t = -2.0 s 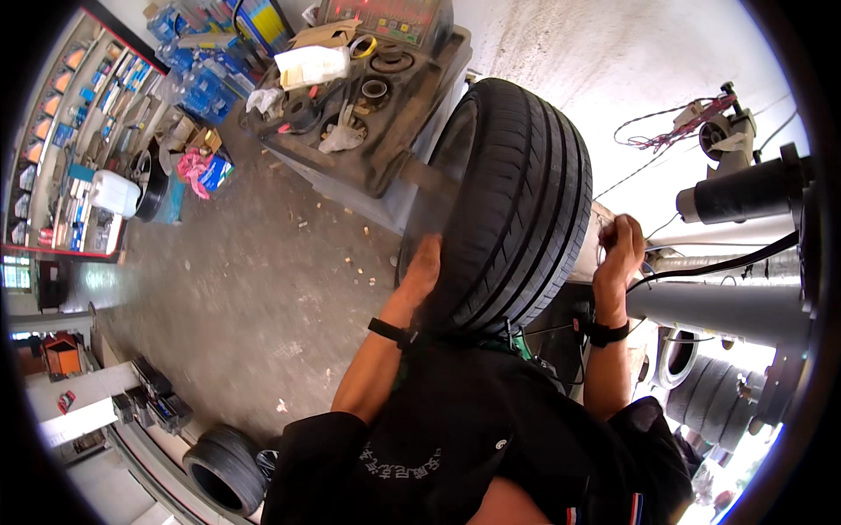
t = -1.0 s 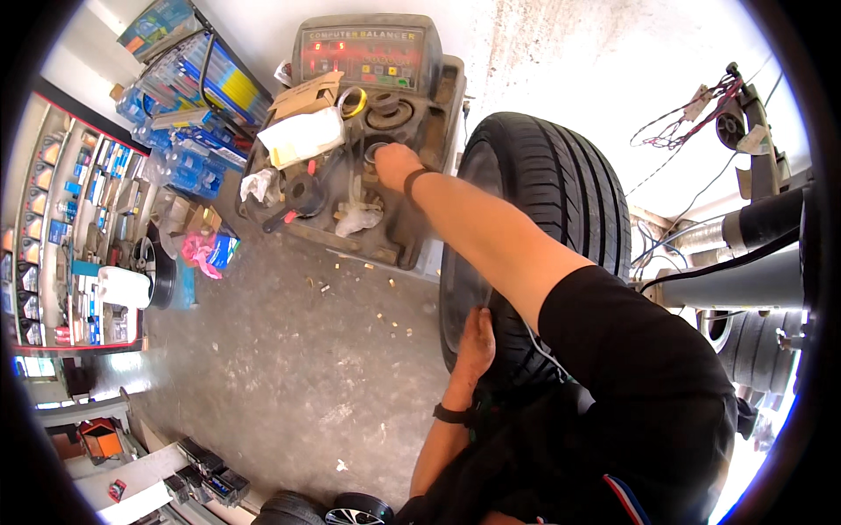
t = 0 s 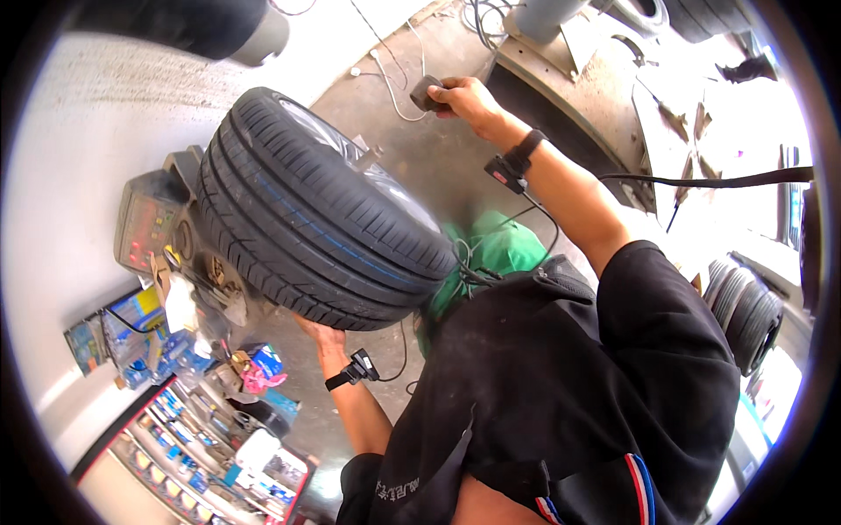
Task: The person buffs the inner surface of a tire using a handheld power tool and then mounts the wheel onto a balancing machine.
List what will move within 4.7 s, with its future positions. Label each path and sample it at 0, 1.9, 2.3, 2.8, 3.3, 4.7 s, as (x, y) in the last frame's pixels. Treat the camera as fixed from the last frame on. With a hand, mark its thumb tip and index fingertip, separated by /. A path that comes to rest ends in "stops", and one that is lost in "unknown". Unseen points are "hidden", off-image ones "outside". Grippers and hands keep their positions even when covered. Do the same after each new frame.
car wheel with black tire and silver rim: (322, 210) (316, 213) (317, 218) (319, 212) (318, 209) (305, 182)
metal centering cone: (426, 93) (379, 153) (361, 169) (361, 171) (363, 170) hidden
left hand: (293, 298)/(301, 276) (273, 318)/(283, 302) (275, 325)/(285, 307) (268, 317)/(285, 298) (266, 311)/(282, 295) (306, 276)/(326, 259)
right hand: (427, 93)/(426, 98) (391, 170)/(381, 149) (378, 183)/(376, 173) (383, 178)/(374, 166) (379, 171)/(366, 153) (221, 308)/(217, 298)

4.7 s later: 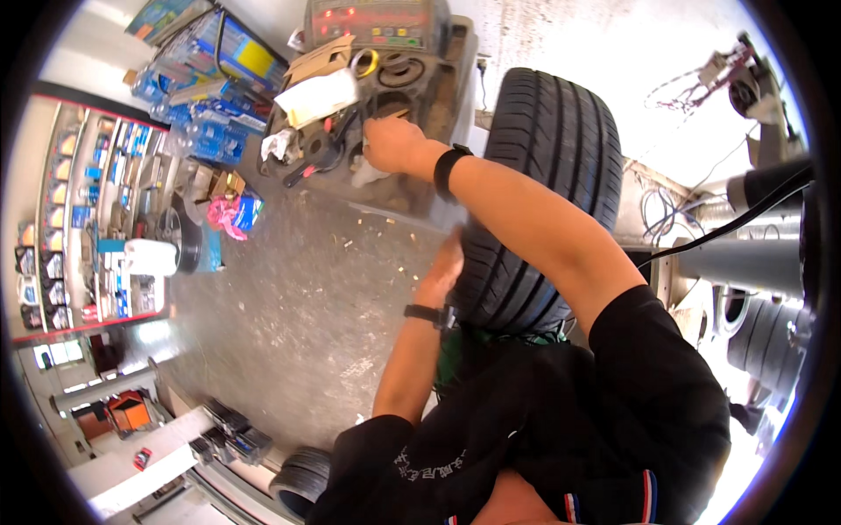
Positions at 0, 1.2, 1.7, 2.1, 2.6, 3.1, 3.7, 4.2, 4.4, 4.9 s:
car wheel with black tire and silver rim: (541, 177) (523, 175) (513, 199) (509, 193) (494, 188) (502, 191) (496, 193) (495, 191) stops
black quick-release wing nut with red lever: (322, 151) (504, 165) (615, 256) (578, 224) (563, 214) (560, 214) (564, 217) (577, 216) (565, 215) (554, 216)
left hand: (454, 223)/(471, 229) (432, 217)/(448, 218) (428, 206)/(442, 208) (421, 203)/(429, 201) (397, 204)/(409, 204) (413, 202)/(421, 202) (403, 205)/(411, 207) (402, 205)/(415, 208) (399, 205)/(412, 209) (385, 203)/(399, 207)
right hand: (376, 151)/(378, 140) (530, 243)/(527, 210) (600, 285)/(597, 292) (567, 252)/(563, 253) (556, 245)/(553, 244) (554, 243)/(551, 242) (578, 184)/(577, 191) (575, 211)/(562, 215) (585, 207)/(582, 206) (549, 250)/(552, 241)

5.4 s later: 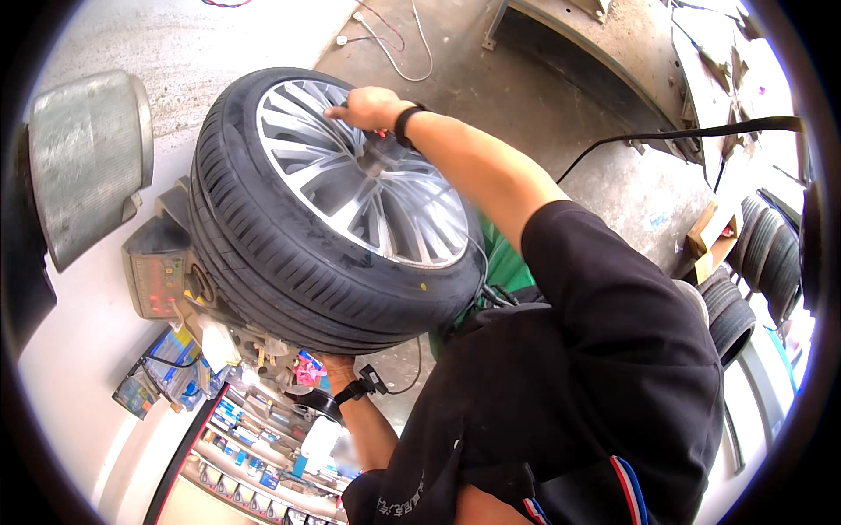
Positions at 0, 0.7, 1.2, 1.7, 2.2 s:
right hand: (331, 107)/(362, 117) (374, 152)/(381, 145) (427, 151)/(413, 137) (345, 111)/(363, 119) (407, 172)/(420, 171)

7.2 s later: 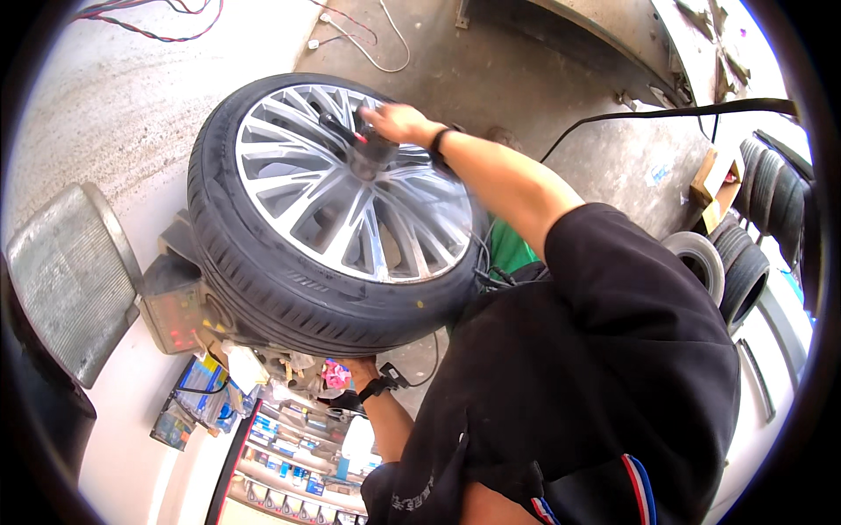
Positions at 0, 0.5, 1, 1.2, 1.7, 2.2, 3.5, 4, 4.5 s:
right hand: (364, 126)/(377, 127) (382, 169)/(403, 170) (381, 162)/(400, 165) (380, 168)/(388, 149) (332, 120)/(347, 116) (383, 178)/(396, 176) (378, 119)/(395, 127) (395, 167)/(415, 166) (343, 110)/(359, 116)

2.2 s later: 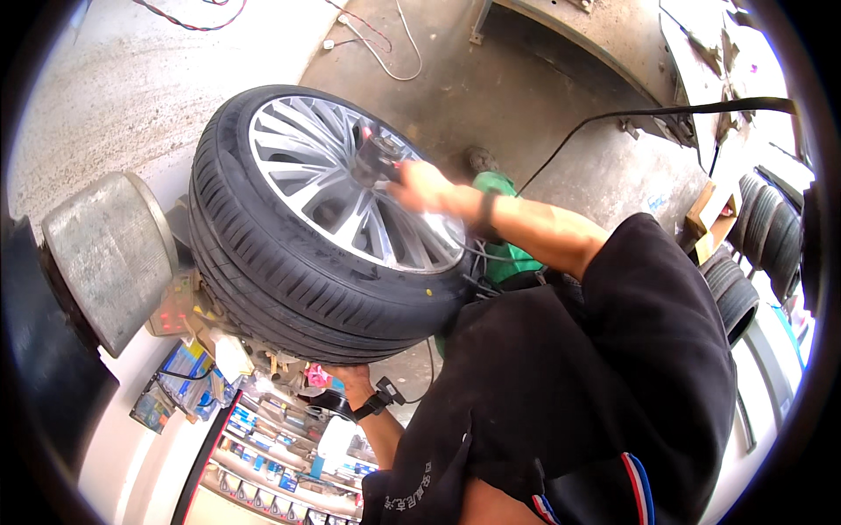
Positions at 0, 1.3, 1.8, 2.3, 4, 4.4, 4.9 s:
left hand: (316, 348)/(324, 327) (313, 344)/(324, 322) (316, 344)/(324, 324) (315, 345)/(323, 324) (297, 340)/(299, 327) (301, 334)/(306, 324) (301, 334)/(303, 324)
right hand: (391, 183)/(403, 183) (391, 124)/(406, 134) (404, 174)/(422, 175) (358, 112)/(372, 120) (414, 152)/(397, 142) (410, 185)/(401, 176) (412, 157)/(419, 165)

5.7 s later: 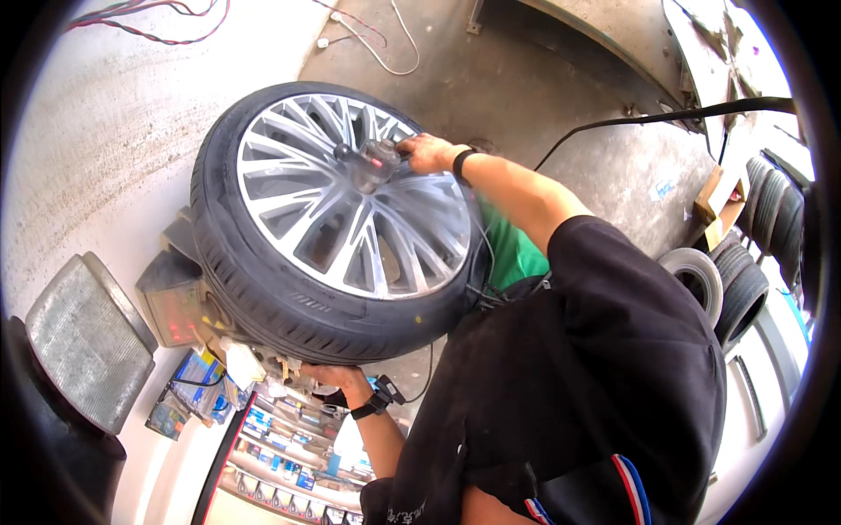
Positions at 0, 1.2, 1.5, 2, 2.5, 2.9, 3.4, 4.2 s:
car wheel with black tire and silver rim: (336, 220) (339, 224) (327, 243) (307, 252) (313, 252) (316, 268) (318, 283) (314, 277)
black quick-release wing nut with red lever: (374, 163) (370, 166) (346, 172) (384, 150) (373, 160) (369, 162) (386, 145) (376, 157)
left hand: (312, 343)/(307, 332) (312, 351)/(313, 329) (305, 354)/(303, 331) (310, 362)/(311, 349) (315, 359)/(315, 347) (319, 359)/(319, 349) (319, 362)/(313, 356) (318, 360)/(319, 351)
right hand: (410, 159)/(395, 149) (383, 185)/(402, 175) (340, 172)/(346, 150) (418, 167)/(410, 150) (390, 177)/(395, 156) (379, 171)/(392, 154) (336, 105)/(353, 110) (394, 180)/(412, 182)

